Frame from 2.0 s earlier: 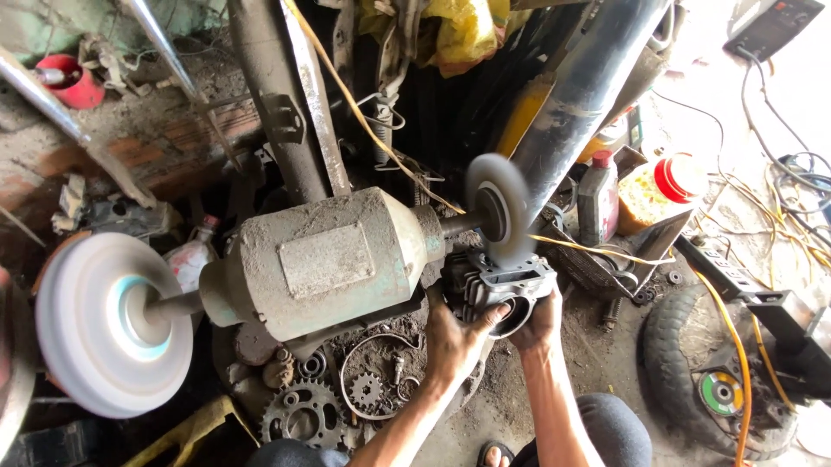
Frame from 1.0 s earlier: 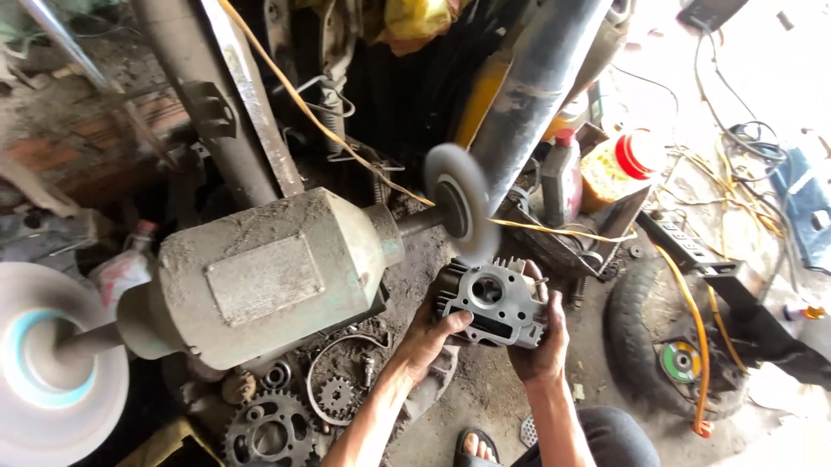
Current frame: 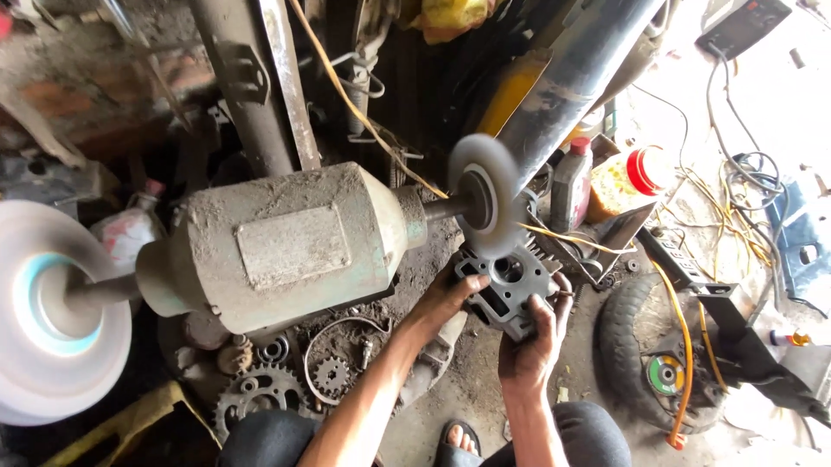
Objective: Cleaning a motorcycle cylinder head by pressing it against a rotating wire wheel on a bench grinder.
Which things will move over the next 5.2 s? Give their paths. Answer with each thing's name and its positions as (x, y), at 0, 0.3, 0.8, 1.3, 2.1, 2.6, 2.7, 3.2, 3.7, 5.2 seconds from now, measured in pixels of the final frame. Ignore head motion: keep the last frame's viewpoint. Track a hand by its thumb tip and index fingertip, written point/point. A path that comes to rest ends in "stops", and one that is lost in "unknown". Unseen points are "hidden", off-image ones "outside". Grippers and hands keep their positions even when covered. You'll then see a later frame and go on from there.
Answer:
finned metal motorcycle cylinder head: (509, 282) (506, 285) (504, 297) (500, 294) (486, 313) (478, 332) (480, 330) (468, 314) (471, 299) (476, 292)
left hand: (486, 276)/(476, 240) (470, 270)/(494, 267) (478, 293)/(503, 256) (485, 267)/(481, 267) (474, 332)/(475, 276) (490, 392)/(459, 315) (489, 389)/(448, 305) (478, 377)/(428, 276) (473, 339)/(426, 264) (478, 334)/(436, 248)
right hand: (531, 302)/(549, 275) (518, 300)/(547, 277) (530, 325)/(556, 298) (535, 304)/(537, 283) (520, 344)/(523, 309) (554, 323)/(495, 294) (550, 324)/(495, 295) (490, 331)/(452, 308) (508, 310)/(458, 291) (532, 287)/(522, 281)

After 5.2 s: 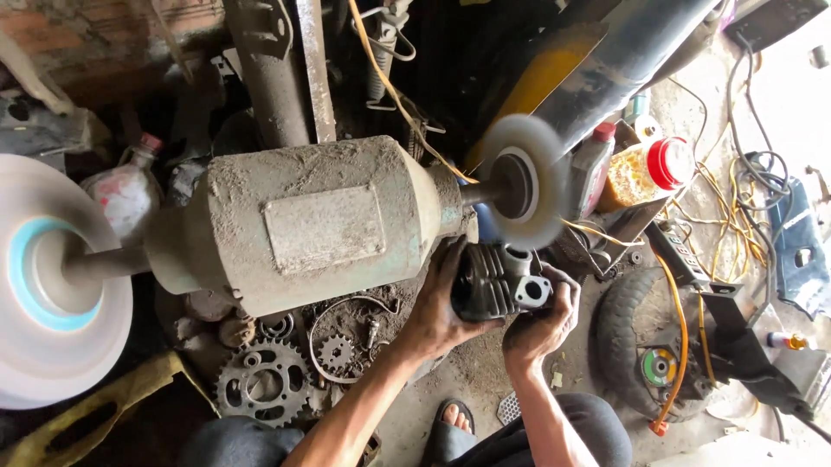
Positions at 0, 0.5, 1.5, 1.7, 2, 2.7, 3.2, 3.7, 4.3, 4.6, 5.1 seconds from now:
finned metal motorcycle cylinder head: (500, 282) (481, 263) (527, 301) (503, 294) (493, 276) (525, 281) (520, 271) (537, 291) (517, 272) (530, 282) (521, 283)
left hand: (500, 325)/(464, 232) (509, 295)/(456, 227) (511, 344)/(495, 262) (489, 325)/(494, 270) (487, 306)/(469, 233) (525, 324)/(494, 244) (527, 302)/(500, 258) (519, 324)/(518, 287) (516, 285)/(491, 261) (527, 310)/(512, 281) (505, 321)/(504, 292)
right hand: (559, 280)/(547, 273) (546, 246)/(517, 245) (595, 309)/(566, 284) (560, 286)/(512, 268) (538, 269)/(507, 264) (568, 280)/(548, 270) (569, 257)/(534, 264) (580, 295)/(568, 287) (550, 280)/(546, 265) (562, 300)/(553, 280) (580, 321)/(539, 275)

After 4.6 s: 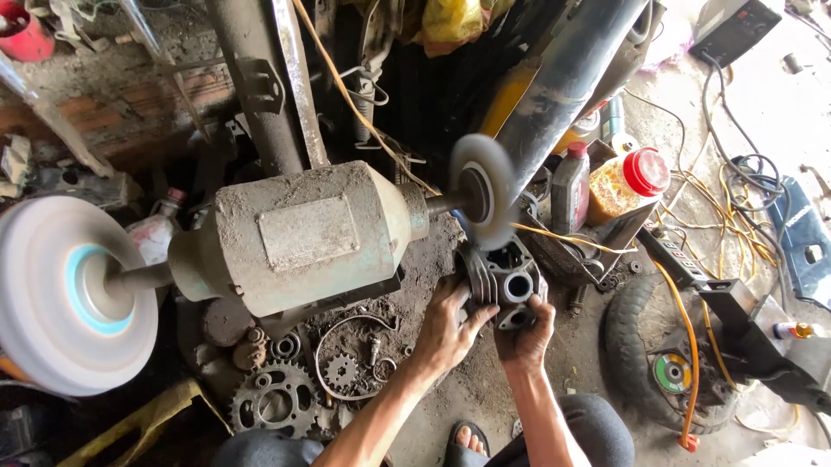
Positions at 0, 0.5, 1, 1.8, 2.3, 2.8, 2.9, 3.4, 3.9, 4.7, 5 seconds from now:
finned metal motorcycle cylinder head: (501, 280) (494, 283) (492, 287) (499, 273) (463, 273) (467, 277) (469, 276) (472, 285) (471, 289) (489, 281) (505, 295)
left hand: (496, 303)/(484, 280) (482, 319)/(479, 293) (480, 328)/(478, 298) (487, 308)/(494, 286) (461, 283)/(429, 288) (456, 290)/(444, 294) (462, 286)/(450, 291) (457, 308)/(456, 308) (446, 280)/(441, 284) (465, 263)/(451, 276) (487, 291)/(460, 268)
right hand: (534, 296)/(526, 279) (550, 311)/(513, 277) (536, 292)/(498, 273) (521, 279)/(501, 270) (473, 285)/(485, 267) (482, 279)/(486, 268) (486, 279)/(490, 268) (496, 299)/(499, 272) (507, 268)/(499, 254) (535, 265)/(531, 251) (549, 285)/(583, 245)

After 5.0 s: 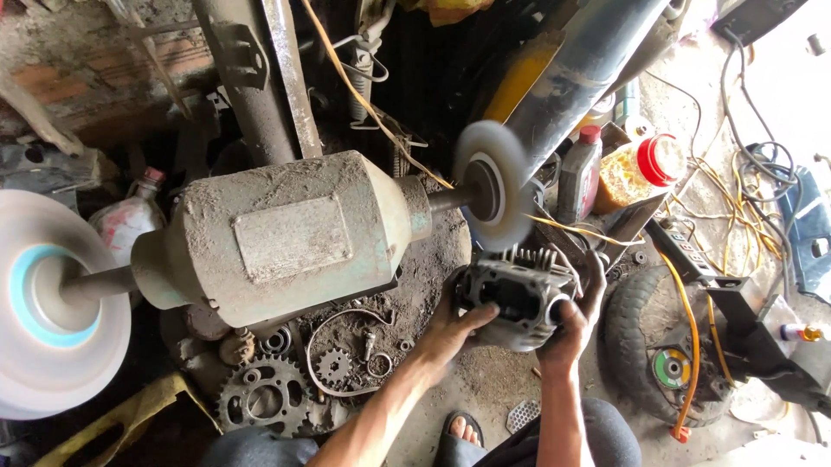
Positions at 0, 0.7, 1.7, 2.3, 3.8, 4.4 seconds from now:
finned metal motorcycle cylinder head: (517, 300) (469, 288) (448, 351) (462, 364) (519, 335) (562, 403)
left hand: (499, 299)/(468, 267) (467, 295)/(441, 252) (411, 318)/(416, 328) (419, 329)/(403, 346) (468, 387)/(490, 363) outside/(403, 450)
right hand: (566, 292)/(603, 248) (478, 323)/(515, 261) (538, 316)/(515, 283) (549, 315)/(493, 297) (573, 316)/(531, 307) (592, 428)/(567, 411)

